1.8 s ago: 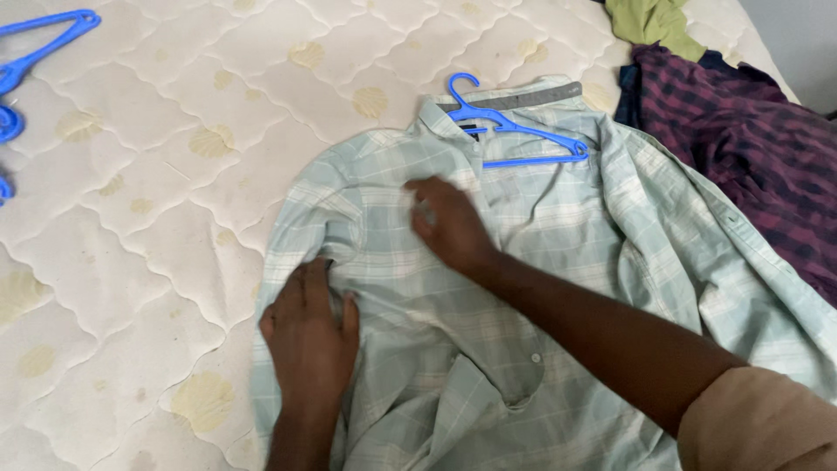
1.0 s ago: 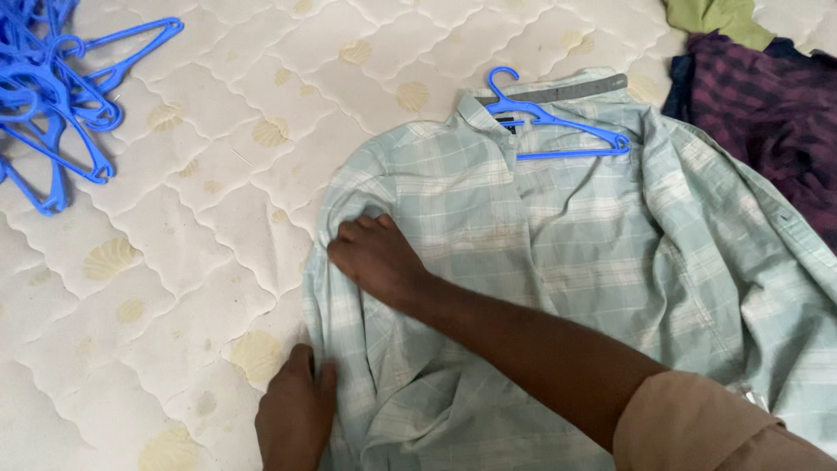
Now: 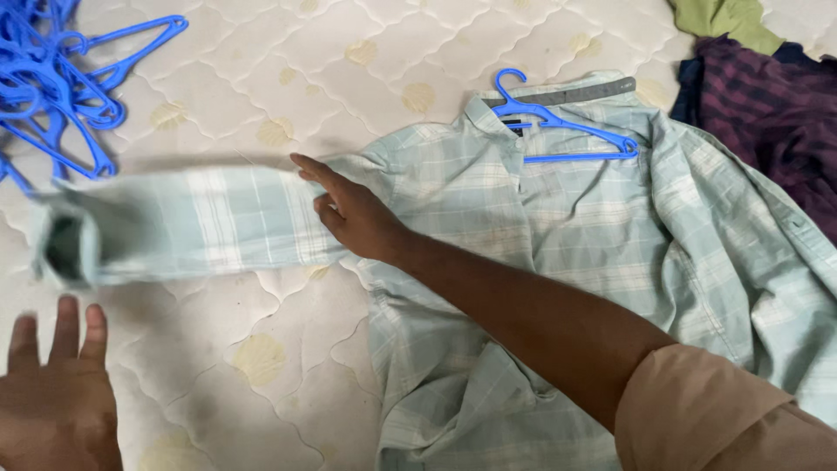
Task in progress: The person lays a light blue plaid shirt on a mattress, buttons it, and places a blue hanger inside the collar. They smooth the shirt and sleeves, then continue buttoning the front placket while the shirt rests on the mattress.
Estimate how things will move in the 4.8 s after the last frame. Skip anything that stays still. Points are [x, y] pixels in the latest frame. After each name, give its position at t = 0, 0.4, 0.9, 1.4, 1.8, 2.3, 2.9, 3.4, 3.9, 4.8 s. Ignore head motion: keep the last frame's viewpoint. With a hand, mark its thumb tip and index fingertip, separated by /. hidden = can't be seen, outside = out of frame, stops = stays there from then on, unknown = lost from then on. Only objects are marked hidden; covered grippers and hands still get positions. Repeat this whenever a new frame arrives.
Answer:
light blue plaid shirt: [543, 294] [535, 296] [532, 283] [540, 288] [538, 297] [547, 309] [557, 323] [574, 347] [588, 374] [581, 373]
left hand: outside/[3, 334] [207, 276]/[201, 243] [176, 306]/[173, 293] [218, 224]/[204, 207] [225, 264]/[197, 243] [405, 320]/[393, 327] [383, 362]/[382, 367] [430, 410]/[419, 412] outside/[398, 465] outside
right hand: [322, 206]/[300, 158] [386, 172]/[376, 161] [380, 132]/[384, 134] [389, 176]/[387, 139] [408, 228]/[407, 183] [431, 372]/[428, 335] outside/[436, 459] [537, 468]/[520, 459] outside outside

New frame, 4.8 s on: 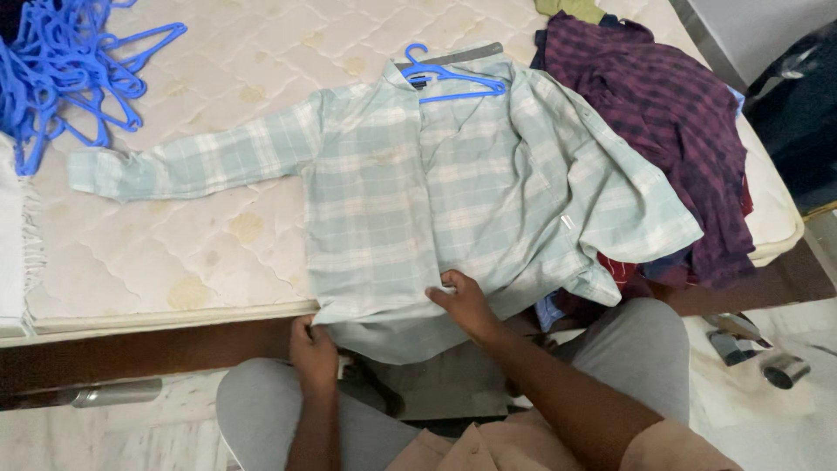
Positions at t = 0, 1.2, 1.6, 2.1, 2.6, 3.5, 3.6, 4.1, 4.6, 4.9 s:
light blue plaid shirt: [432, 199] [440, 208] [436, 206] [439, 190] [437, 188] [428, 178] [430, 174] [426, 156] [428, 163] [427, 170]
blue plastic hanger: [424, 72] [424, 72] [424, 72] [424, 72] [424, 72] [409, 66] [409, 66] [403, 65] stops
left hand: [317, 323]/[321, 319] [328, 368]/[327, 329] [358, 343]/[349, 334] [433, 184]/[418, 167] [425, 165]/[419, 168] [481, 52]/[476, 54] [481, 54]/[477, 56] [459, 31]/[445, 49] [452, 63]/[422, 45] [437, 63]/[426, 41]
right hand: [428, 290]/[434, 293] [449, 313]/[449, 309] [451, 323]/[463, 325] [436, 236]/[440, 222] [434, 241]/[446, 240] [543, 71]/[557, 53] [541, 69]/[547, 59] [459, 122]/[445, 117] [439, 152]/[427, 143] [440, 157]/[442, 142]

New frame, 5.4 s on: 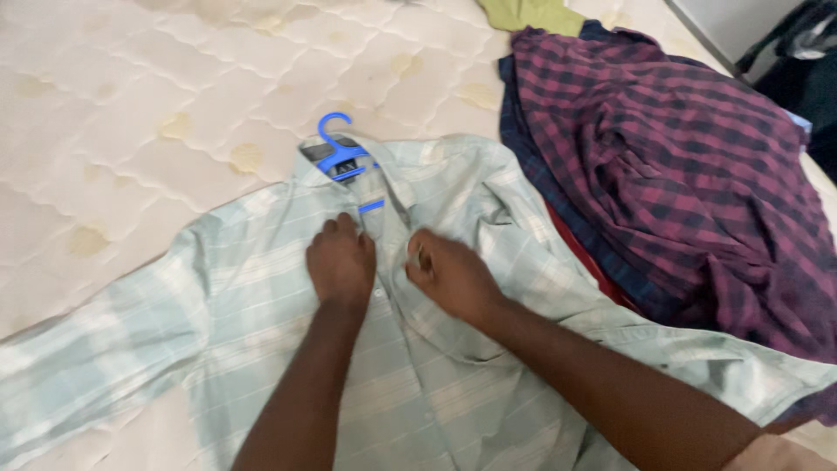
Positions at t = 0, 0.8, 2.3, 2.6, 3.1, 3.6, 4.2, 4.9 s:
light blue plaid shirt: [412, 360] [416, 362] [464, 367] [462, 384] [456, 379] [456, 382] [441, 370] [420, 386]
left hand: [364, 234]/[349, 231] [388, 249]/[379, 226] [457, 335]/[445, 320] [448, 329]/[438, 312] [455, 379]/[441, 350] [466, 392]/[455, 369] [454, 383]/[448, 369] [388, 282]/[382, 278]
right hand: [408, 269]/[418, 254] [418, 277]/[417, 253] [604, 367]/[601, 329] [618, 465]/[584, 423] outside outside outside/[641, 424] [436, 281]/[441, 275]

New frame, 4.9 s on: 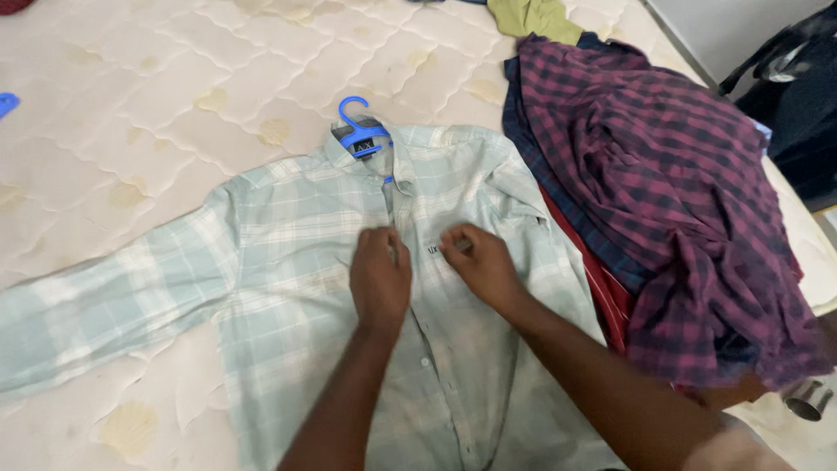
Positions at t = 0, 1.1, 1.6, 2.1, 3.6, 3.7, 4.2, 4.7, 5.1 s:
light blue plaid shirt: [421, 334] [408, 305] [406, 300] [406, 307] stops
left hand: [400, 241]/[395, 237] [372, 186]/[369, 175] [368, 190]/[366, 190] [364, 189]/[361, 189] [373, 198]/[370, 188] [376, 199]/[371, 188] [366, 191]/[366, 187] [368, 193]/[368, 187] [366, 191]/[360, 181]
right hand: [441, 244]/[445, 241] [383, 201]/[392, 208] [389, 186]/[388, 187] [377, 192]/[384, 196] [383, 198]/[381, 197] [382, 197]/[381, 197] [382, 202]/[382, 205] stops

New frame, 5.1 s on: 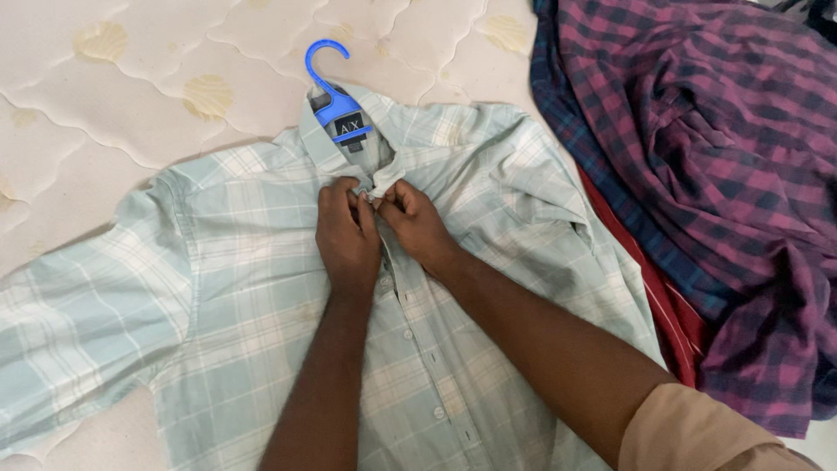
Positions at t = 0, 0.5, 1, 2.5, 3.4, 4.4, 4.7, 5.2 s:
left hand: [361, 196]/[353, 182] [333, 212]/[333, 194] [300, 250]/[300, 240] [378, 245]/[371, 243] [373, 246]/[372, 247] [374, 252]/[371, 253] [368, 249]/[368, 243] [328, 278]/[320, 252]
right hand: [375, 203]/[379, 207] [382, 202]/[373, 198] [414, 216]/[416, 210] [382, 246]/[390, 240] [390, 246]/[381, 245] [384, 249]/[385, 251] [387, 245]/[382, 249] [407, 247]/[395, 233]

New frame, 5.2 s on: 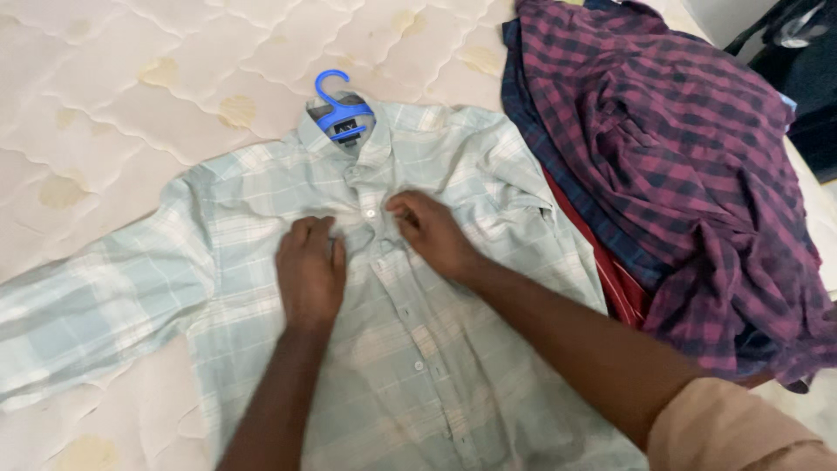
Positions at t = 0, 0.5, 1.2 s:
light blue plaid shirt: [408, 314] [404, 298] [400, 281]
left hand: [335, 241]/[328, 219] [283, 208]/[280, 206] [327, 193]/[322, 187]
right hand: [403, 219]/[393, 207] [437, 178]/[438, 174] [409, 159]/[408, 138]

